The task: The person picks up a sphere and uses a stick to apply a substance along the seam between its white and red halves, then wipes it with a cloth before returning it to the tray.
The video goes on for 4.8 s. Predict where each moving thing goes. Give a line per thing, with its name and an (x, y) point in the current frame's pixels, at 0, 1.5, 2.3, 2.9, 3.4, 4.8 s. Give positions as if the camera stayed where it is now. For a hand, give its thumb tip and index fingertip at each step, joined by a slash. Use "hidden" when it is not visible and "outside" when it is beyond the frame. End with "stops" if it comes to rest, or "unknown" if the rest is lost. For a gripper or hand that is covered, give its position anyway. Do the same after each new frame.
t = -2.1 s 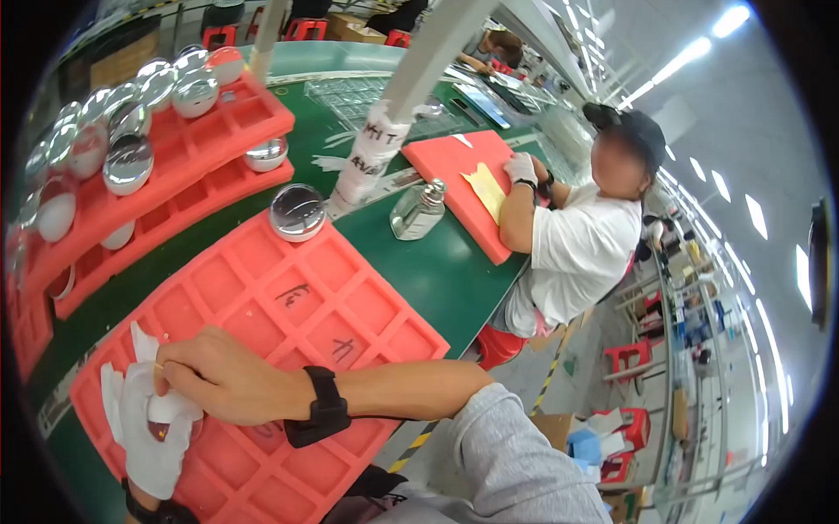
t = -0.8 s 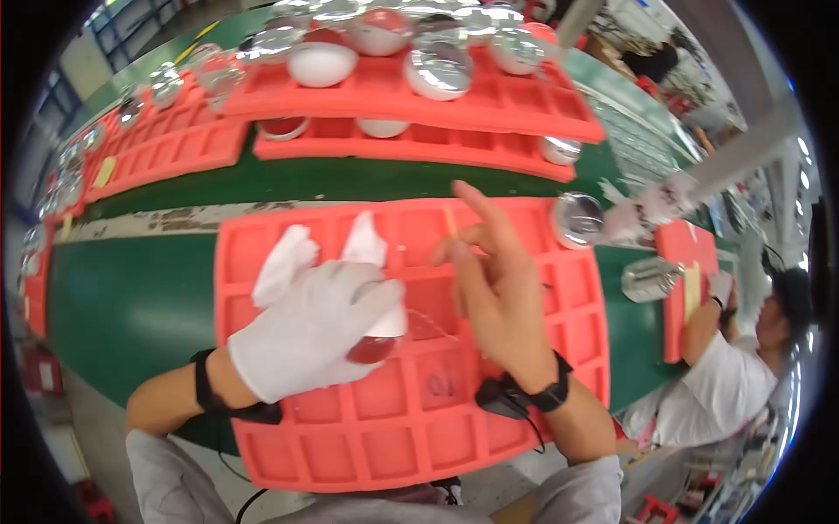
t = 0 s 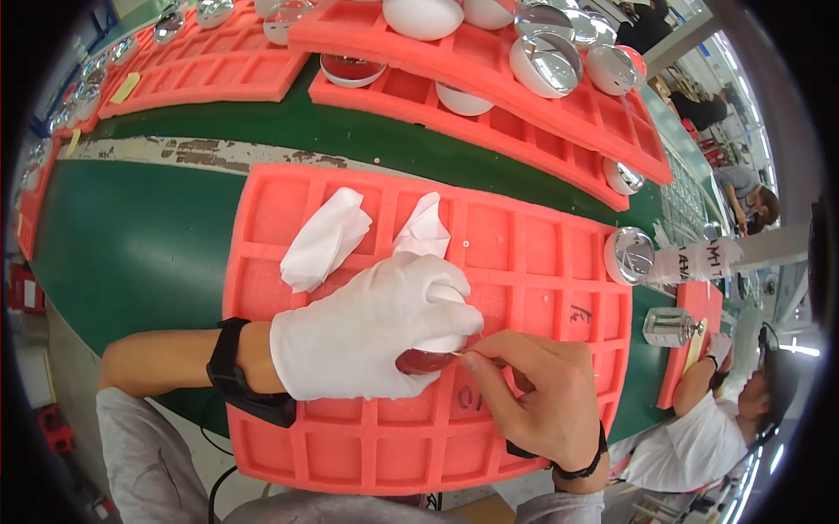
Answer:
thin wooden stick: (496, 358) (503, 367) (502, 368) (501, 365) (499, 358) (505, 339)
left hand: (425, 371)/(468, 332) (417, 362)/(448, 345) (418, 353)/(467, 314) (423, 350)/(479, 314) (415, 344)/(465, 312) (410, 358)/(457, 307)
right hand: (472, 359)/(475, 355) (468, 361)/(474, 365) (473, 360)/(480, 362) (467, 354)/(473, 359) (457, 352)/(469, 359) (472, 338)/(481, 345)

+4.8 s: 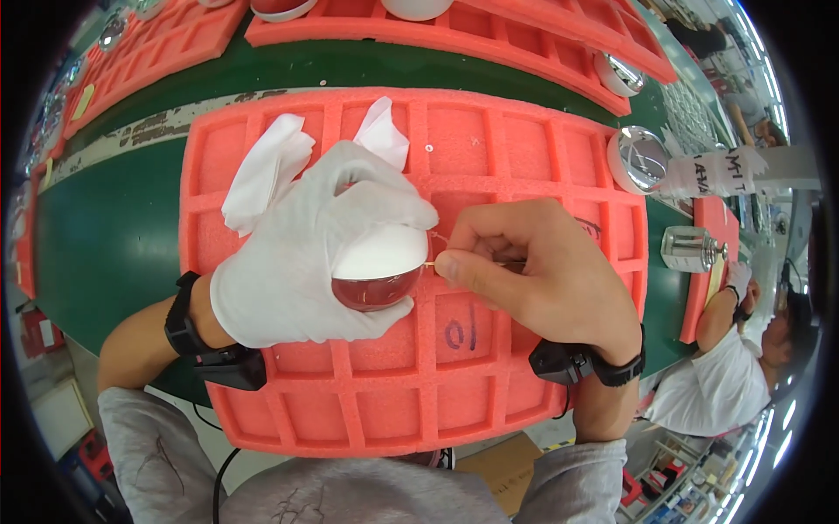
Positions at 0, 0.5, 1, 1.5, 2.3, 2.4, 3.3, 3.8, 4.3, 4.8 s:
white and clear-red sphere: (379, 262) (369, 256) (379, 259) (381, 259) (387, 261) (387, 262) (383, 264) (389, 268) stops
thin wooden stick: (492, 262) (478, 274) (477, 264) (480, 274) (492, 278) (492, 278) (490, 278) (484, 281) stops
left hand: (383, 297)/(421, 226) (387, 312)/(423, 228) (380, 286)/(431, 208) (393, 295)/(437, 231) (401, 298)/(440, 246) (401, 297)/(441, 246) (397, 290)/(434, 248) (396, 296)/(438, 245) stops
right hand: (450, 263)/(464, 272) (439, 276)/(436, 285) (440, 266)/(435, 275) (440, 278)/(437, 279) (446, 283)/(443, 278) (446, 284)/(441, 278) (443, 284)/(442, 272) (429, 288)/(437, 284) (432, 284)/(440, 281) (433, 287)/(449, 292)

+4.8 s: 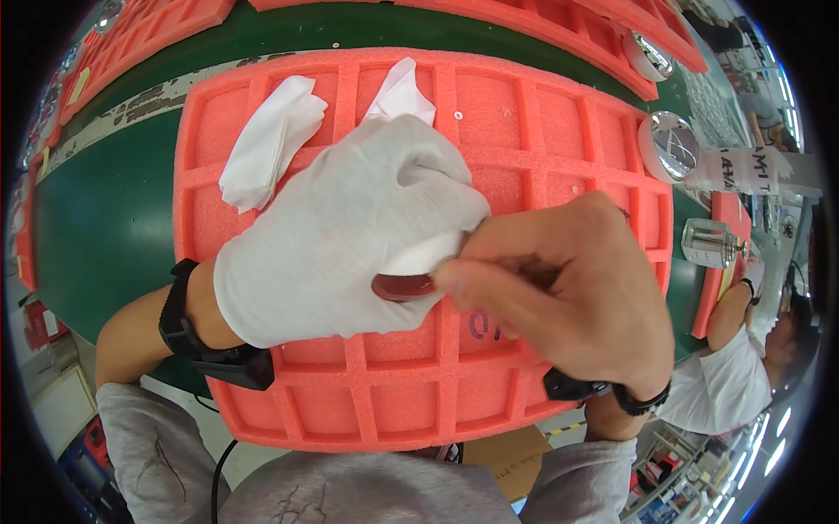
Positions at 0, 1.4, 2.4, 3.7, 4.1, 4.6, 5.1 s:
white and clear-red sphere: (416, 252) (412, 246) (402, 241) (403, 234) (398, 230) (398, 217) (407, 232)
thin wooden stick: (511, 269) (516, 257) (547, 217) hidden (558, 108) (622, 143) (587, 153)
left hand: (419, 283)/(469, 230) (421, 281)/(468, 226) (428, 297)/(458, 220) (403, 309)/(453, 191) (400, 297)/(459, 190) (433, 275)/(447, 190) (420, 193)/(448, 187)
right hand: (461, 275)/(476, 280) (458, 268)/(467, 275) (525, 208)/(490, 216) (533, 170)/(530, 178) (568, 135)/(541, 64) (590, 122)/(508, 131) (483, 203)/(463, 228)

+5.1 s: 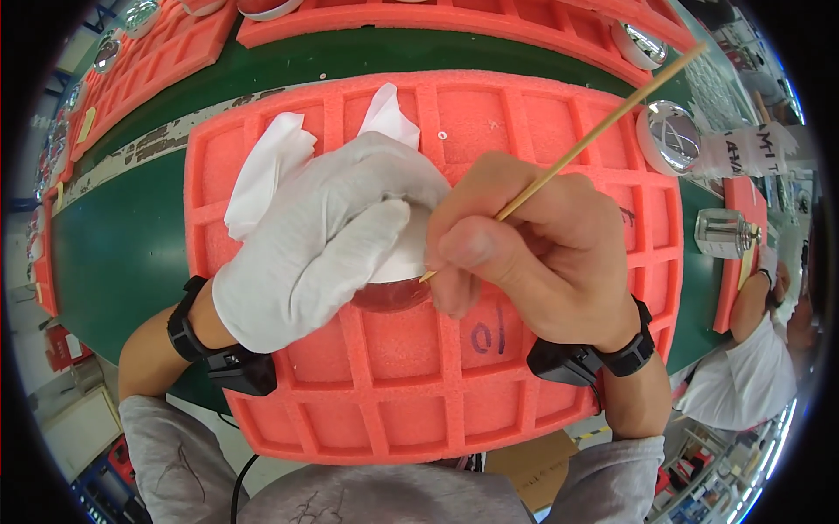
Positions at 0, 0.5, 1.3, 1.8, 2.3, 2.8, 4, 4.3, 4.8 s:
thin wooden stick: (564, 162) (561, 178) (577, 193) (574, 195) (578, 196) (585, 200) (466, 222) (520, 211) (566, 178)
left hand: (400, 221)/(434, 210) (390, 201)/(436, 205) (387, 201)/(427, 198) (387, 201)/(426, 198) (390, 200)/(433, 199) (393, 199)/(432, 203) (374, 204)/(426, 200) (388, 209)/(430, 197) (412, 305)/(436, 203)
right hand: (457, 228)/(443, 252) (428, 252)/(427, 259) (439, 243)/(428, 254) (440, 244)/(427, 259) (446, 242)/(435, 256) (448, 249)/(432, 262) (388, 300)/(391, 143) (412, 232)/(418, 125) (532, 129)/(475, 104)

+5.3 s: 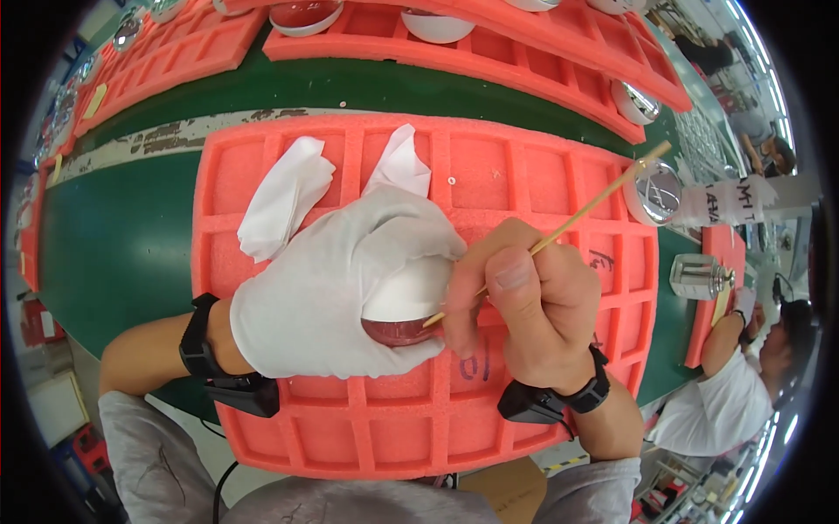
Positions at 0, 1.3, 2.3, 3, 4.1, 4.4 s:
white and clear-red sphere: (405, 300) (427, 291) (423, 296) (427, 295) stops
thin wooden stick: (551, 237) (564, 250) (518, 341) (569, 315) (529, 354) (544, 310)
left hand: (417, 341)/(454, 256) (428, 324)/(446, 256) (424, 319)/(444, 262) (420, 325)/(445, 264) (421, 327)/(453, 259) (427, 327)/(453, 263)
right hand: (502, 261)/(460, 296) (548, 253)/(490, 273) (462, 356)/(437, 310) (514, 329)/(467, 295) (463, 366)/(438, 307) (508, 336)/(456, 299)

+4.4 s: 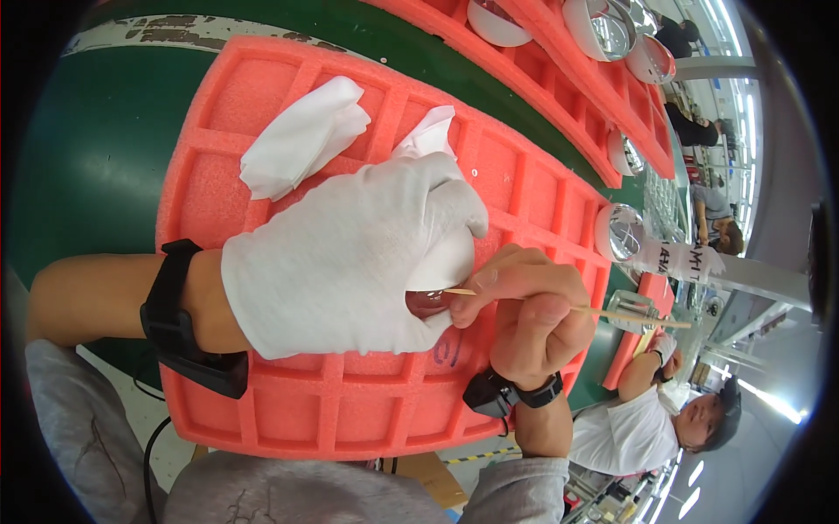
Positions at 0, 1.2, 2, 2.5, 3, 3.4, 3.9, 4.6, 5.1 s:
thin wooden stick: (572, 308) (537, 350) (525, 356) (537, 342) (529, 336) (528, 349) (543, 341) (545, 343) (550, 340)
left hand: (422, 306)/(472, 250) (404, 307)/(464, 251) (413, 301)/(471, 245) (412, 306)/(465, 246) (414, 303)/(461, 247) (407, 306)/(455, 251) (411, 306)/(455, 254) (416, 309)/(461, 248) (413, 308)/(468, 249)
right hand: (546, 324)/(481, 285) (446, 301)/(464, 288) (437, 305)/(464, 287) (443, 315)/(469, 287) (437, 312)/(463, 290) (431, 317)/(453, 293) (444, 315)/(465, 293) (439, 320)/(458, 295) (440, 314)/(464, 291)

